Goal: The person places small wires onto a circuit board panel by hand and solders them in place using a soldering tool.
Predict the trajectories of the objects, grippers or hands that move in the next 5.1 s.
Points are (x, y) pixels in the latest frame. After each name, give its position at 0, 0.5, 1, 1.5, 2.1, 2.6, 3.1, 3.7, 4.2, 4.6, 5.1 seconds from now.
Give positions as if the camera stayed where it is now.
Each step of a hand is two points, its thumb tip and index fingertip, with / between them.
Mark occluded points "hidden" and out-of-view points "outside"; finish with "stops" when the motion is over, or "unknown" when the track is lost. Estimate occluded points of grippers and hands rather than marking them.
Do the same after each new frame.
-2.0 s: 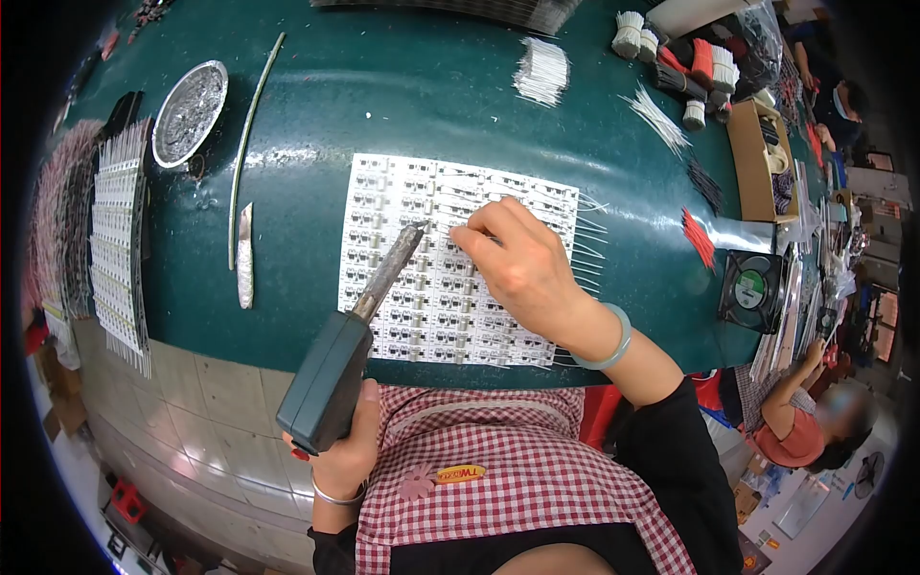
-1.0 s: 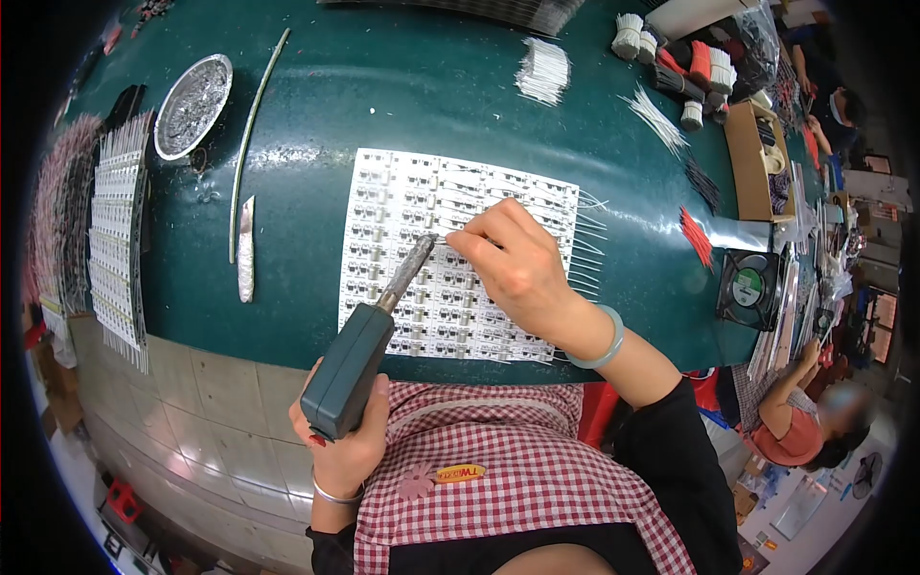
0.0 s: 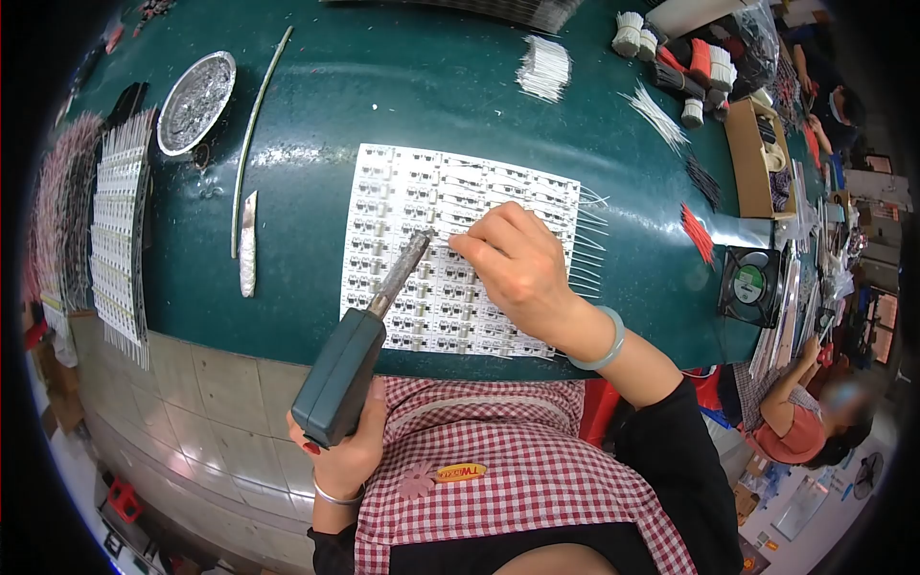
dark green soldering gun: (346, 361) (357, 359) (343, 365) (350, 367) (351, 369) (351, 369) (339, 376) (352, 375) (336, 377) (310, 361) (333, 343)
left hand: (372, 386)/(350, 361) (378, 384)/(364, 371) (371, 391)/(350, 367) (376, 392)/(366, 382) (377, 393)/(367, 381) (379, 395)/(366, 380) (370, 397)/(355, 383) (379, 398)/(364, 387) (366, 402)/(349, 385) (359, 391)/(334, 362) (368, 375)/(362, 365)
right hand: (475, 262)/(462, 244) (474, 260)/(461, 245) (475, 259)/(462, 244) (479, 266)/(462, 256) (477, 260)/(463, 257) (478, 263)/(464, 257) (496, 281)/(482, 268) (470, 273)/(457, 264) (471, 275)/(459, 263) (521, 197)/(517, 193) (549, 99)/(547, 90)

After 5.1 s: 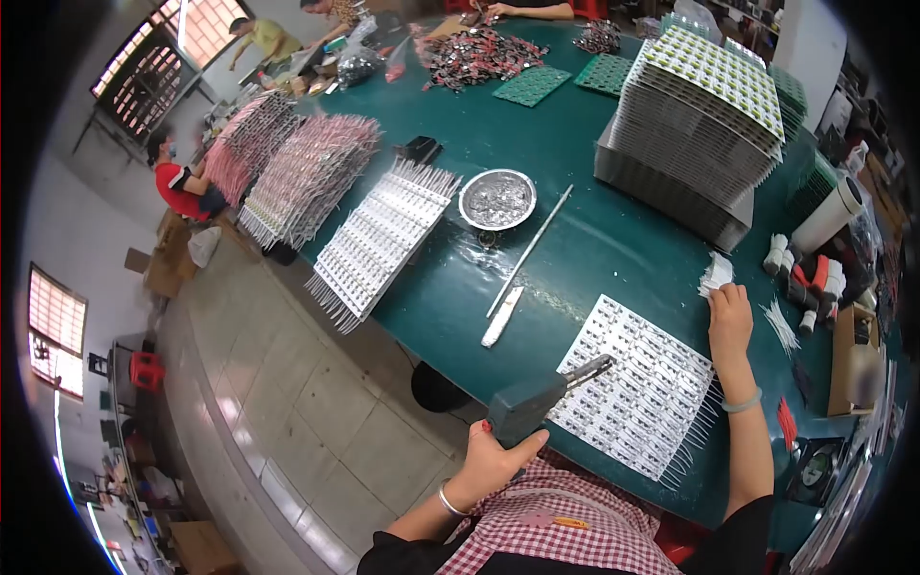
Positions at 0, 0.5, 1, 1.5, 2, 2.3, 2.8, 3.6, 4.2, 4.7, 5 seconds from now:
dark green soldering gun: (532, 404) (518, 411) (507, 411) (508, 407) (501, 419) (512, 431) (539, 437) (524, 439) (531, 442) (514, 443) (515, 443)
small bunch of short white wires: hidden hidden hidden (700, 305) (624, 389) (621, 388) (621, 391) (622, 394) stops
left hand: (544, 434)/(540, 427) (534, 436)/(533, 419) (528, 442)/(524, 424) (526, 444)/(515, 411) (523, 452)/(507, 410) (522, 462)/(520, 438) (545, 458)/(542, 448) (539, 461)/(530, 452) (541, 463)/(536, 454) (529, 471)/(521, 451) (528, 471)/(521, 447)
right hand: (712, 302)/(713, 295) (712, 296)/(714, 295) (713, 301)/(713, 298) (707, 315)/(705, 310) (634, 402)/(631, 390) (634, 405)/(630, 391) (633, 411)/(632, 395) (631, 416)/(631, 399) stops

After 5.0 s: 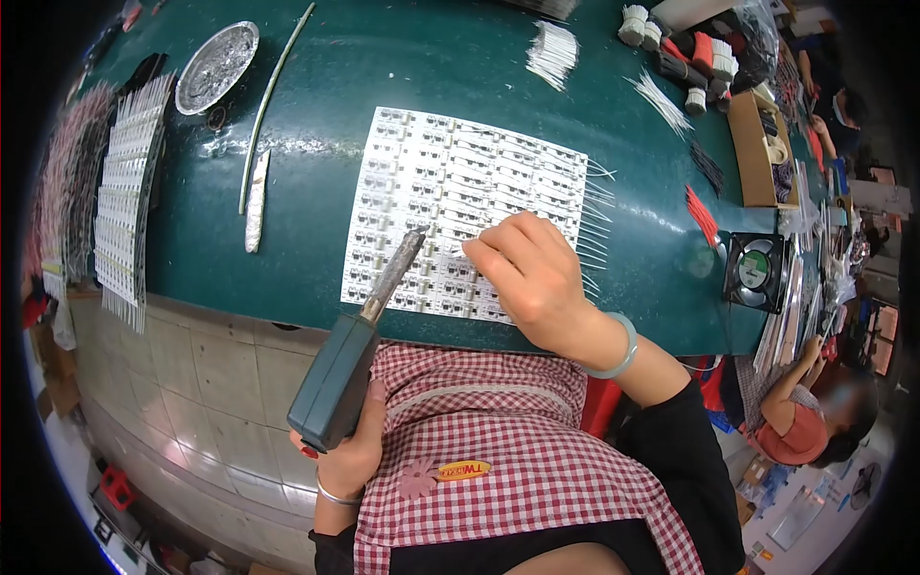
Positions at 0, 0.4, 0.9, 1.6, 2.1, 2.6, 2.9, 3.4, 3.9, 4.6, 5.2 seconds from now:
dark green soldering gun: (342, 365) (352, 365) (356, 365) (353, 373) (358, 370) (339, 376) (344, 378) (355, 377) (340, 383) (352, 385) (339, 387)
small bunch of short white wires: (459, 244) (447, 247) (447, 247) (443, 256) (443, 256) (443, 256) (445, 264) (444, 264) (443, 265) (437, 272) (436, 272)
left hand: (378, 393)/(352, 365) (381, 387)/(368, 378) (385, 390)/(367, 375) (379, 392)/(364, 381) (379, 392)/(368, 384) (372, 403)/(352, 383) (373, 404)/(353, 381) (376, 400)/(367, 390) (372, 408)/(352, 388) (372, 406)/(362, 393) (370, 411)/(354, 398)
right hand: (485, 272)/(475, 249) (476, 275)/(462, 254) (474, 273)/(463, 250) (477, 279)/(457, 259) (472, 277)/(457, 259) (471, 278)/(458, 258) (478, 286)/(462, 267) (474, 286)/(458, 265) (470, 288)/(459, 267) (463, 294)/(452, 279) (464, 292)/(451, 277)

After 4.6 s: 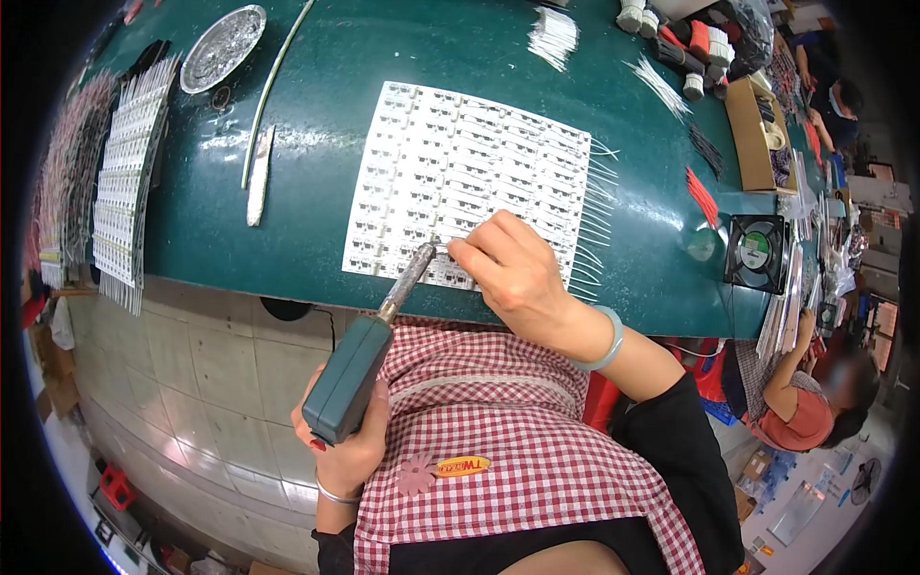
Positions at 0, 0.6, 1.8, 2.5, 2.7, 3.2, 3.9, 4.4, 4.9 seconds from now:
dark green soldering gun: (354, 365) (340, 368) (350, 373) (342, 381) (348, 382) (354, 379) (341, 388) (353, 388) (339, 395)
small bunch of short white wires: (444, 244) (442, 244) (446, 254) (444, 266) (443, 267) (446, 267) (443, 278) stops
left hand: (376, 388)/(365, 374) (373, 394)/(356, 380) (375, 395)/(361, 383) (370, 401)/(353, 389) (371, 402)/(356, 388) (374, 402)/(362, 390) (372, 409)/(352, 396) (374, 409)/(363, 399) (367, 415)/(348, 396)
right hand: (471, 267)/(460, 250) (472, 266)/(459, 248) (475, 275)/(463, 255) (473, 285)/(459, 269) (473, 286)/(459, 271) (473, 287)/(463, 271) (475, 296)/(461, 282) stops

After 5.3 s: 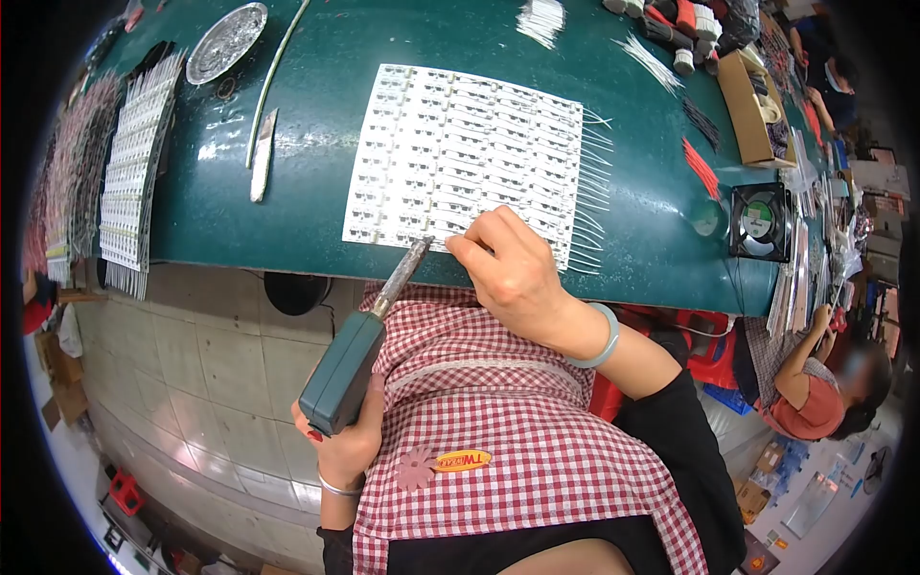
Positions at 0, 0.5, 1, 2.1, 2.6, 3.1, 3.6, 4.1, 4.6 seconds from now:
dark green soldering gun: (351, 358) (339, 362) (343, 362) (309, 371) (315, 371) (319, 367) (286, 362) (273, 322) (270, 323)
small bunch of short white wires: (441, 241) (439, 240) (441, 244) (441, 246) (392, 241) (391, 240) hidden hidden hidden
left hand: (376, 379)/(361, 365) (368, 384)/(350, 365) (371, 383)/(352, 367) (343, 387)/(314, 361) (341, 392)/(317, 368) (344, 383)/(325, 371) (329, 375)/(295, 347) (316, 342)/(279, 312) (314, 341)/(280, 309)
right hand: (471, 261)/(458, 243) (469, 259)/(455, 243) (472, 261)/(459, 246) (469, 261)/(455, 248) (417, 250)/(406, 244) (411, 243)/(403, 238) (423, 246)/(419, 242) (544, 44)/(545, 33) (547, 34)/(541, 30)

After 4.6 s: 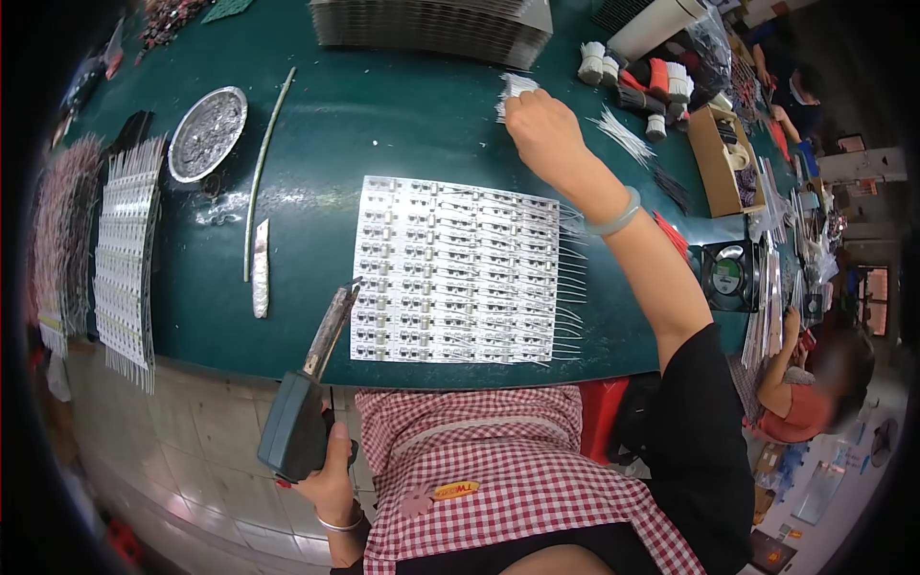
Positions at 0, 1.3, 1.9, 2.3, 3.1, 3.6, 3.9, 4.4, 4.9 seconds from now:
dark green soldering gun: (298, 414) (295, 301) (321, 295) (326, 290) (316, 303) (325, 304) (325, 302) (311, 313) (316, 315)
left hand: (337, 427)/(304, 402) (330, 330)/(296, 293) (345, 321)/(322, 297) (348, 313)/(328, 299) (345, 321)/(323, 311) (346, 329)/(325, 313) (343, 324)/(325, 306) (338, 336)/(314, 310) (341, 336)/(322, 320)
right hand: (522, 125)/(517, 121) (436, 200)/(421, 182) (430, 201)/(416, 182) (429, 201)/(415, 182) (429, 208)/(416, 186) (429, 206)/(415, 187) (427, 208)/(414, 187) (433, 207)/(419, 187) (430, 216)/(416, 196)

